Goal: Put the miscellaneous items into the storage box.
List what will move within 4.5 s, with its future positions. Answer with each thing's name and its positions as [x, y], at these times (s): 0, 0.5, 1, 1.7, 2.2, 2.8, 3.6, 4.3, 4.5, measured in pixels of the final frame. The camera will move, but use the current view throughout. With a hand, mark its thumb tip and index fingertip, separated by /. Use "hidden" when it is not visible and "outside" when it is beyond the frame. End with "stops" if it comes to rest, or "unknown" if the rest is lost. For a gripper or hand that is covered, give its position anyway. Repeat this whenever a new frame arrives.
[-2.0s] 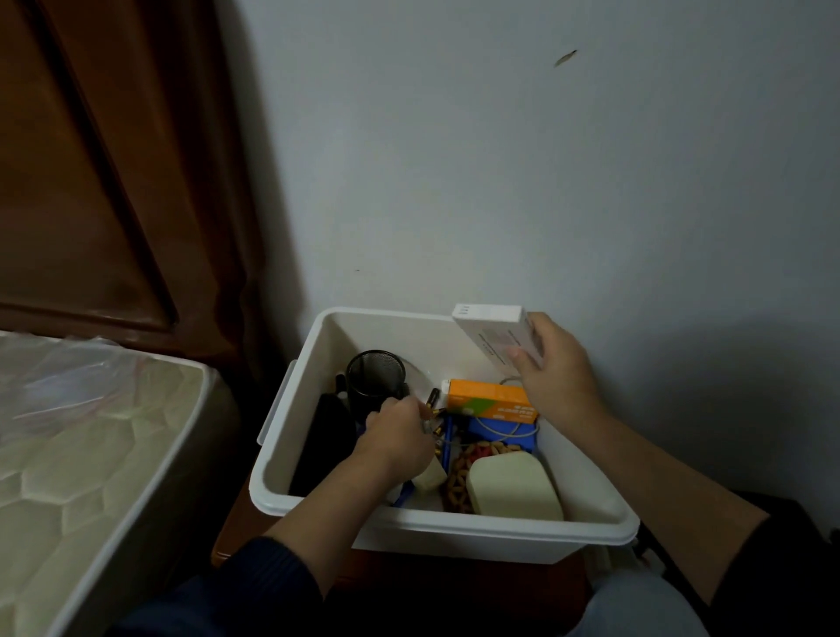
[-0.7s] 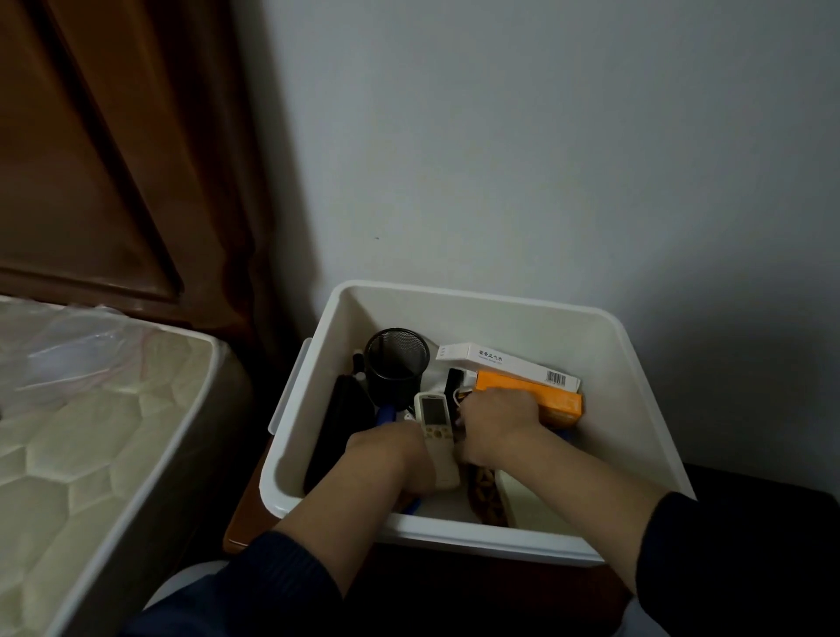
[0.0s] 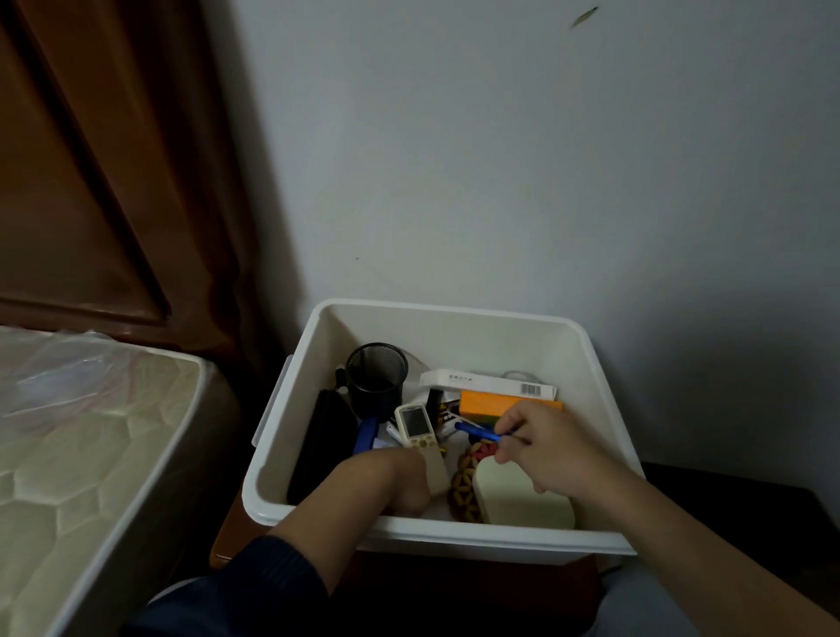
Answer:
blue pen: [483, 432] [484, 431] [484, 432] [484, 423] [494, 397] [491, 407] [394, 351] [396, 373] [396, 373]
blue pen: hidden hidden hidden hidden [368, 364] [379, 366] [392, 368] stops
white remote control: [423, 447] [435, 466] stops
left hand: [413, 498]/[404, 496] [406, 490]/[404, 493] [426, 519]/[410, 502] [393, 474]/[395, 467] [334, 353]/[339, 357] [356, 359]/[355, 365] [316, 389]/[294, 367] [327, 381]/[301, 332] [360, 405]/[364, 356]
right hand: [502, 439]/[497, 433] [493, 422]/[490, 425] [490, 425]/[486, 429] [496, 416]/[491, 420] [509, 406]/[500, 397] [508, 409]/[498, 406] [404, 336]/[401, 348] [491, 378]/[478, 361] [496, 432]/[485, 445]

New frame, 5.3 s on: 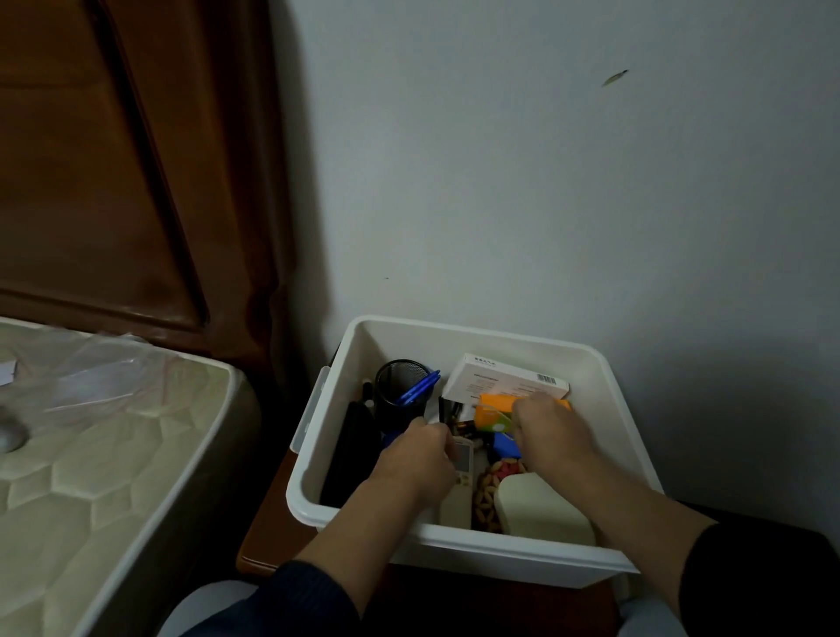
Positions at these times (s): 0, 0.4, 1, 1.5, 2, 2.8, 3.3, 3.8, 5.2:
white and green medicine box: [501, 380] [537, 505] stops
orange carton: [505, 411] [662, 636] stops
white charging cable: hidden [520, 369] [625, 308] [692, 319] outside [654, 379] [615, 352] [562, 377] [637, 392]
left hand: [443, 457]/[455, 449] [462, 442]/[458, 404] [550, 434]/[531, 384] [568, 407]/[571, 390] [721, 522]/[760, 458] [605, 231]/[634, 253] [585, 376]/[591, 410] [551, 380]/[588, 408] [629, 397]/[679, 432]
right hand: [522, 423]/[523, 420] [551, 349]/[543, 365] [751, 248]/[717, 273] outside outside [627, 445]/[595, 412] [645, 300]/[607, 310] [634, 329]/[580, 346] [651, 319]/[614, 340]

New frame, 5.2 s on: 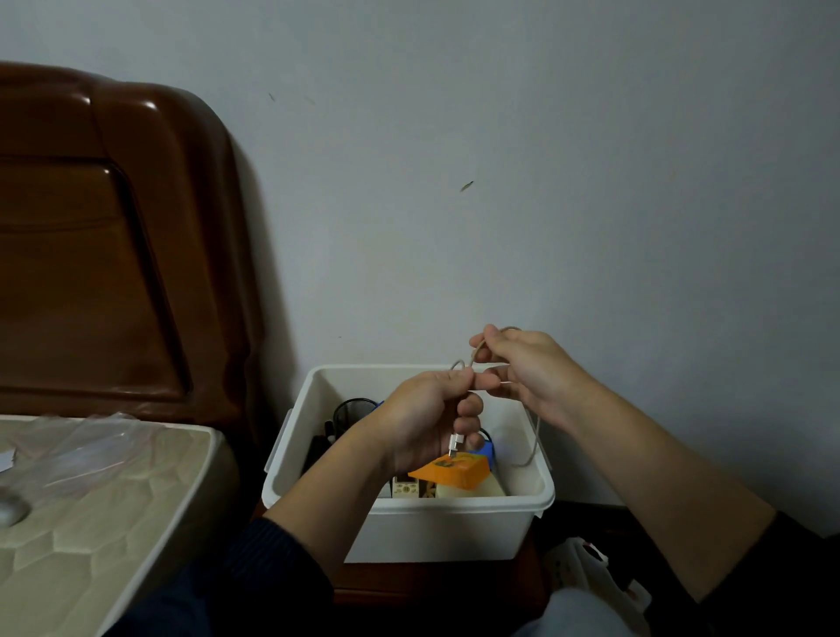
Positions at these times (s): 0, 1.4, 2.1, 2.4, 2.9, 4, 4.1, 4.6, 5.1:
white charging cable: [483, 374] [489, 339] [489, 368] [490, 368] [422, 374] [408, 353] [397, 342] [375, 363] [349, 365]
left hand: [469, 374]/[497, 389] [447, 363]/[443, 397] [490, 431]/[519, 432] [505, 416]/[530, 429] [408, 411]/[416, 421] [386, 340]/[385, 372] [377, 330]/[386, 365] [358, 337]/[402, 371] [339, 341]/[351, 366]
right hand: [487, 329]/[467, 345] [539, 287]/[515, 323] [512, 280]/[494, 310] [517, 276]/[496, 301] [517, 406]/[507, 323] [418, 356]/[406, 382] [420, 338]/[399, 360] [370, 366]/[370, 398] [350, 371]/[350, 357]

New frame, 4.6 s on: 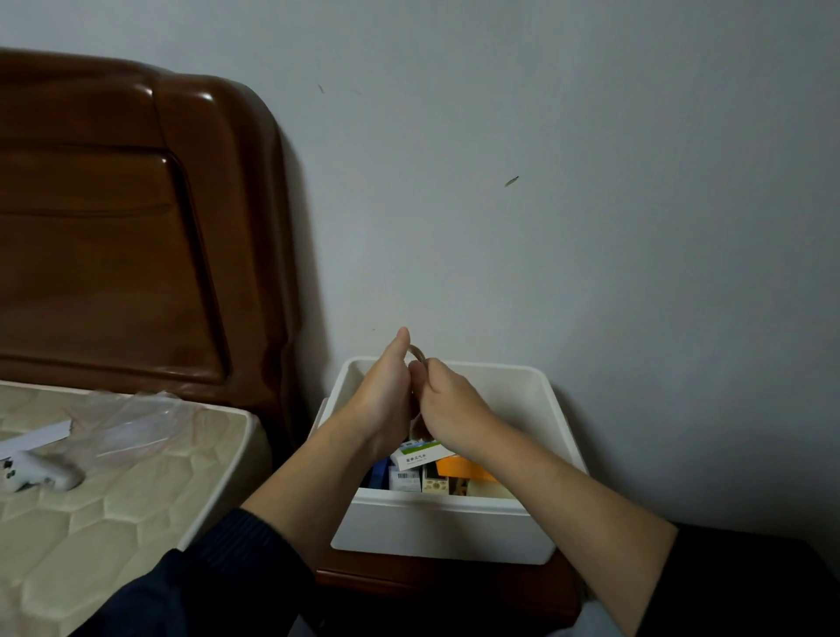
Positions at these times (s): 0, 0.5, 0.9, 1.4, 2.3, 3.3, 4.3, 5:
white and green medicine box: [423, 454] [423, 454] [423, 454] [423, 454] [423, 454] [426, 448] [377, 390] [381, 392]
orange carton: [465, 468] [465, 468] [465, 468] [465, 468] [465, 468] [465, 468] [458, 461] [460, 385]
white charging cable: [417, 357] [389, 358] [381, 363] [392, 393] [373, 407] [380, 401] hidden hidden
left hand: [401, 330]/[442, 366] [380, 333]/[390, 359] [358, 339]/[370, 365] [346, 399]/[346, 360] [338, 386]/[336, 367] [343, 430]/[319, 387] [378, 400]/[371, 392] [383, 406]/[363, 381]
right hand: [411, 360]/[410, 392] [391, 364]/[389, 350] [381, 348]/[371, 347] [396, 380]/[403, 398] [380, 410]/[386, 413] [438, 474]/[429, 436] [450, 418]/[455, 426] [448, 397]/[467, 378]

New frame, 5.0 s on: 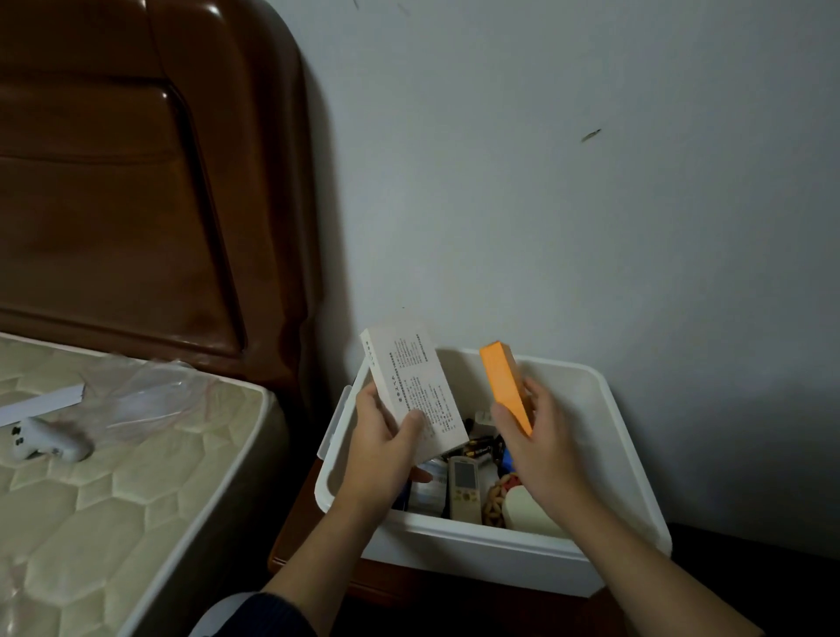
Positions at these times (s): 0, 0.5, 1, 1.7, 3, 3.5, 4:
white and green medicine box: [413, 391] [429, 394] [424, 395] [421, 379] [395, 391] [409, 359] [433, 342]
orange carton: [507, 387] [476, 390] [487, 387] [455, 392] [512, 389] [505, 371] [479, 379]
left hand: [416, 409]/[393, 378] [408, 396]/[407, 362] [428, 409]/[438, 399] [437, 398]/[422, 390] [415, 418]/[386, 395] [412, 369]/[419, 350] [392, 370]/[439, 362]
right hand: [495, 404]/[515, 379] [460, 399]/[475, 383] [499, 383]/[478, 381] [460, 397]/[452, 375] [489, 399]/[500, 382] [509, 372]/[507, 366] [493, 374]/[498, 375]

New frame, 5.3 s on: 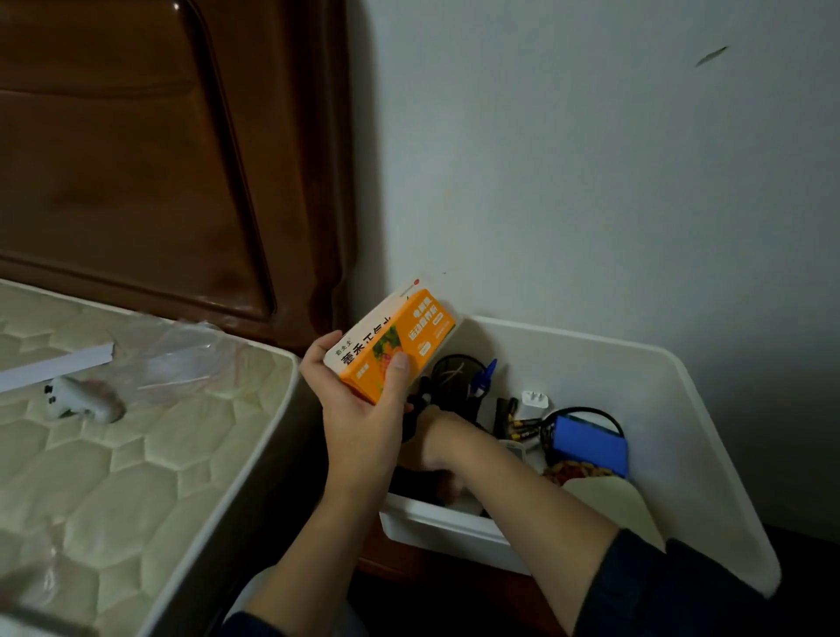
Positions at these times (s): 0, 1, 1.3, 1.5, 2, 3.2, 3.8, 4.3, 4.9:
white and green medicine box: [373, 328] [402, 327] [409, 327] [435, 338] [454, 359] [428, 430] [422, 401] [412, 427] [412, 427]
orange carton: [399, 345] [416, 352] [423, 354] [443, 366] [464, 390] [432, 473] [424, 489] [424, 460] [424, 460]
black zip case: [413, 475] [572, 419] [576, 411] [565, 423] [603, 449] stops
left hand: [399, 357]/[340, 333] [421, 367]/[363, 332] [429, 372]/[372, 333] [446, 382]/[397, 336] [473, 406]/[422, 322] [385, 370]/[392, 366] [371, 362]/[393, 359] [373, 364]/[394, 363] [394, 372]/[396, 370]
right hand: [392, 456]/[414, 434] [562, 408]/[558, 389] [608, 419]/[596, 403] [577, 453]/[579, 430] [473, 416]/[450, 331] [442, 447]/[409, 420] [416, 461]/[396, 443] [435, 462]/[442, 421] [411, 454]/[426, 459]

